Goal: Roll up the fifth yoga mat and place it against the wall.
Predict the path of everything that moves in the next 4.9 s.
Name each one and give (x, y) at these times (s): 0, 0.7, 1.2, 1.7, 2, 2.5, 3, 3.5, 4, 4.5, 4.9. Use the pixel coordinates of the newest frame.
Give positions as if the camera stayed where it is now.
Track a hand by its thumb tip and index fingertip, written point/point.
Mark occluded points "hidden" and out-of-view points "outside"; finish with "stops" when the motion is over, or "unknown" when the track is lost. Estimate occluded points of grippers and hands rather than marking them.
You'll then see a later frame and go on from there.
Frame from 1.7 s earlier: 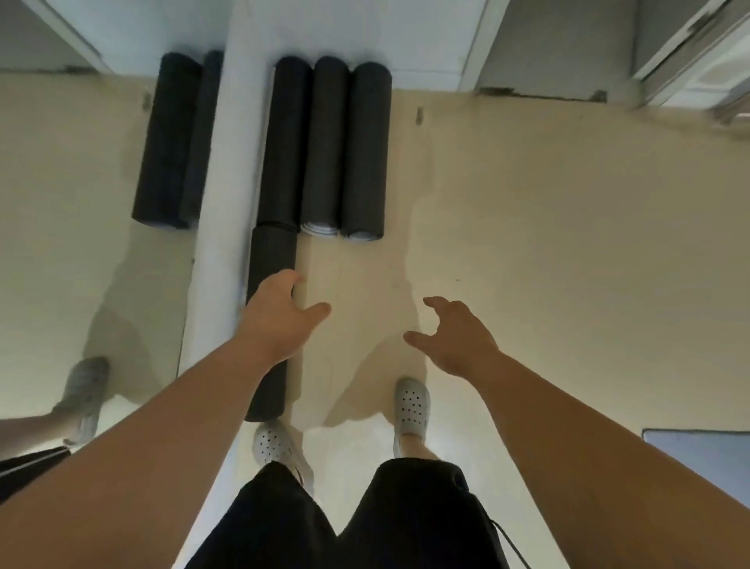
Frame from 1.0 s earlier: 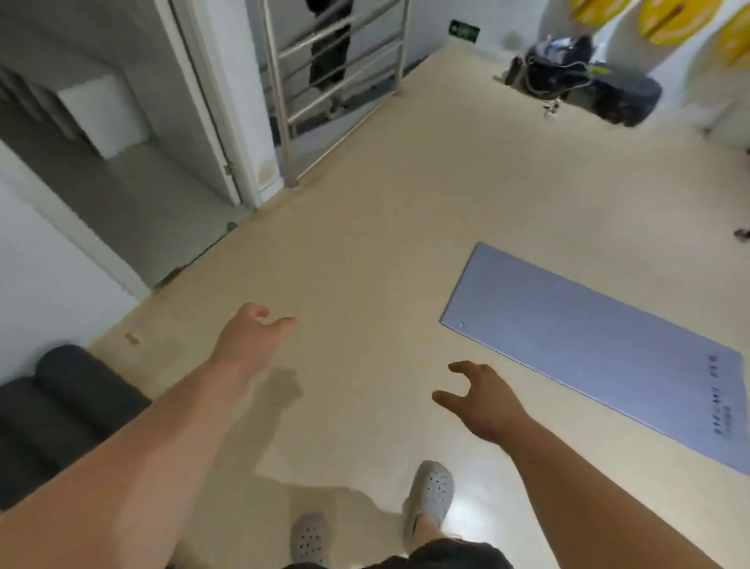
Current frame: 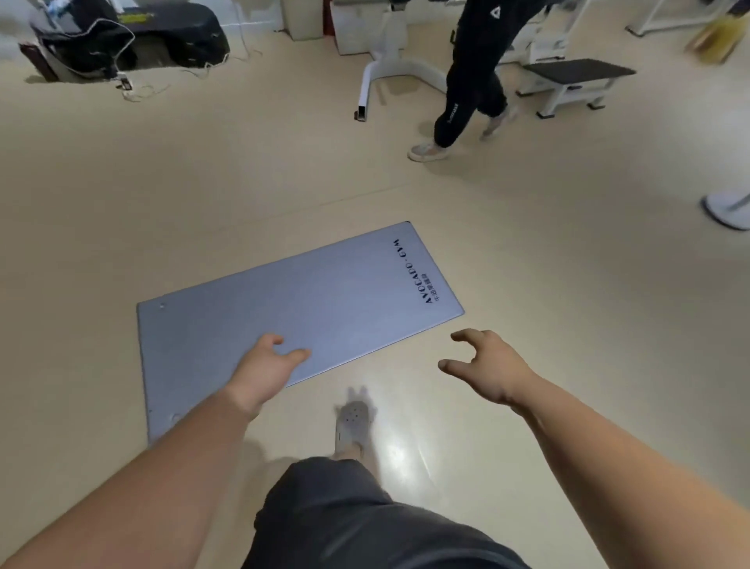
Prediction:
left hand: (308, 348)/(285, 339) (450, 201)/(426, 209) (447, 193)/(425, 212) (453, 173)/(438, 192) (467, 195)/(456, 215) (438, 260)/(431, 273) (436, 278)/(429, 288) (445, 277)/(431, 287) (433, 279)/(434, 281) (428, 284)/(432, 284) (418, 289)/(423, 290)
right hand: (440, 361)/(453, 335) (536, 176)/(531, 174) (490, 138)/(480, 141) (451, 135)/(436, 141) (450, 163)/(435, 169) (432, 246)/(419, 249) (431, 258)/(411, 265) (428, 251)/(420, 260) (416, 258)/(419, 259) (415, 261)/(416, 262) (427, 260)/(414, 265)

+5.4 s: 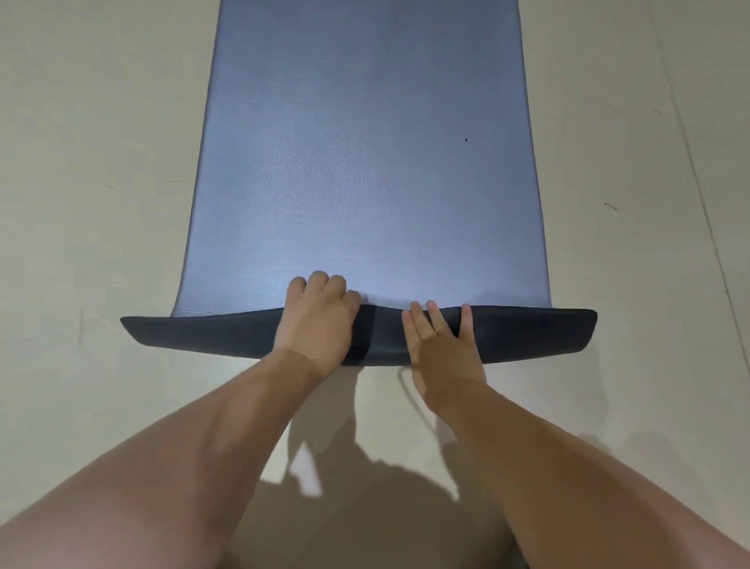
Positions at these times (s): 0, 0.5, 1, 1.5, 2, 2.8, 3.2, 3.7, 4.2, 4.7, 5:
left hand: (328, 317)/(344, 308) (319, 354)/(340, 309) (321, 359)/(336, 313) (336, 353)/(335, 351) (328, 308)/(330, 283) (346, 284)/(357, 260) (360, 364)/(344, 303) (386, 335)/(355, 242) (379, 290)/(365, 230) (341, 238)/(365, 184) (335, 265)/(363, 211)
right hand: (415, 352)/(408, 302) (427, 359)/(410, 311) (442, 344)/(414, 325) (441, 352)/(407, 319) (408, 366)/(405, 283) (412, 307)/(397, 260) (421, 313)/(402, 309) (405, 321)/(409, 252) (394, 286)/(404, 203) (426, 236)/(394, 173) (431, 268)/(390, 204)

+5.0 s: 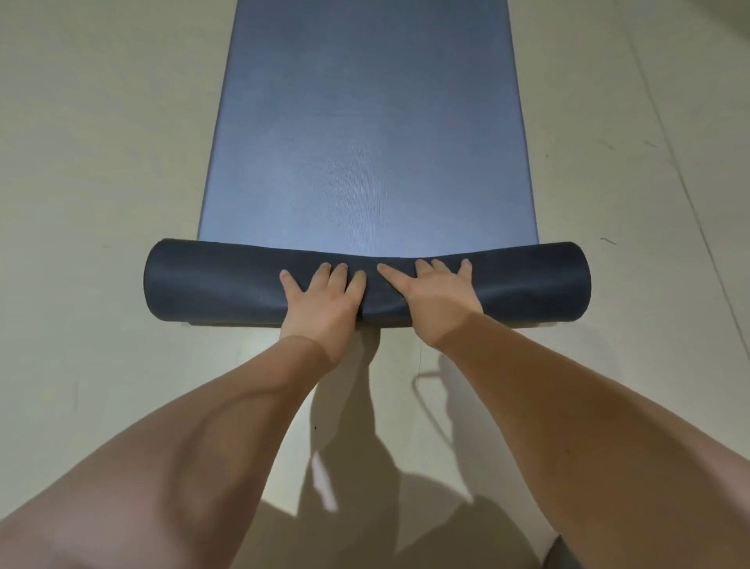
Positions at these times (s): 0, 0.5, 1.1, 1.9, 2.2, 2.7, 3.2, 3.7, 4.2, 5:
left hand: (329, 319)/(355, 263) (368, 422)/(344, 345) (390, 353)/(358, 240) (331, 332)/(355, 282) (339, 407)/(357, 367) (340, 374)/(337, 314) (392, 351)/(350, 241) (354, 278)/(363, 219) (349, 416)/(369, 365) (406, 391)/(365, 290)
right hand: (426, 317)/(382, 255) (429, 384)/(382, 329) (407, 381)/(418, 291) (422, 351)/(407, 282) (422, 419)/(412, 337) (380, 370)/(415, 297) (389, 313)/(423, 250) (436, 283)/(419, 213) (445, 440)/(435, 355) (406, 267)/(432, 213)

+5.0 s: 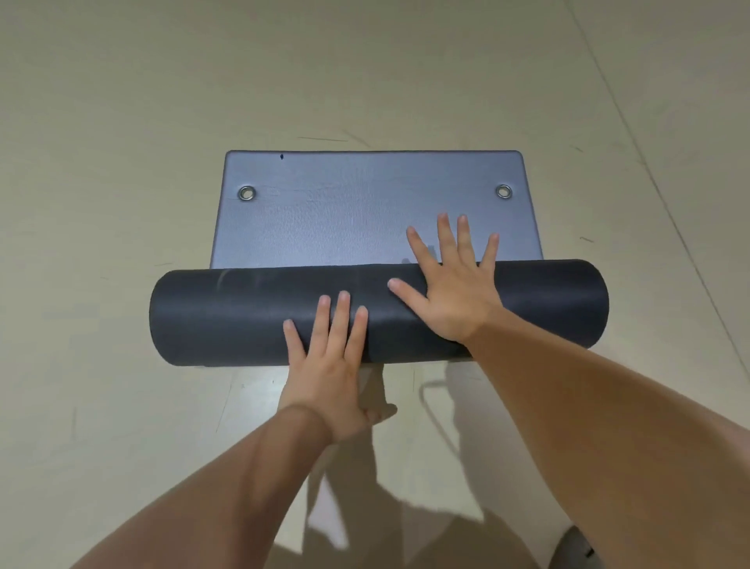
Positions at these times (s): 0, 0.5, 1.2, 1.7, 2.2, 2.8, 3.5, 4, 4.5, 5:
blue yoga mat with black underside: (379, 293) (379, 293) (379, 293) (379, 293) (379, 293) (379, 293) (352, 311) hidden hidden hidden
left hand: (400, 399)/(353, 303) (392, 310)/(358, 218) (338, 236)/(352, 183) (338, 364)/(361, 306) (366, 368)/(361, 263) (352, 302)/(372, 230) (350, 292)/(314, 283) unknown
right hand: (391, 278)/(413, 225) (389, 245)/(414, 195) (410, 241)/(391, 170) (418, 393)/(412, 308) (383, 287)/(410, 227) (405, 306)/(389, 227) (335, 339)/(361, 294) unknown

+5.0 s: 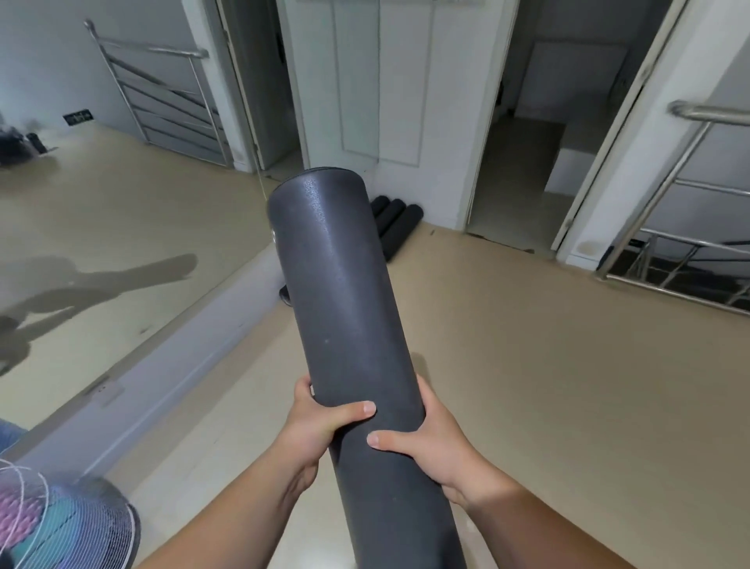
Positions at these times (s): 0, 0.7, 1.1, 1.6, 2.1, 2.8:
blue yoga mat with black underside: (369, 393) (309, 165) (340, 147) (339, 170) (353, 248) (341, 261)
left hand: (374, 411)/(336, 375) (316, 191)/(303, 188) (344, 163)/(331, 168) (340, 183)/(335, 189) (352, 260)/(352, 261) (335, 273)/(333, 268)
right hand: (371, 442)/(386, 379) (311, 211)/(329, 194) (339, 181)/(352, 174) (335, 193)/(351, 193) (346, 257)/(362, 264) (332, 275)/(351, 279)

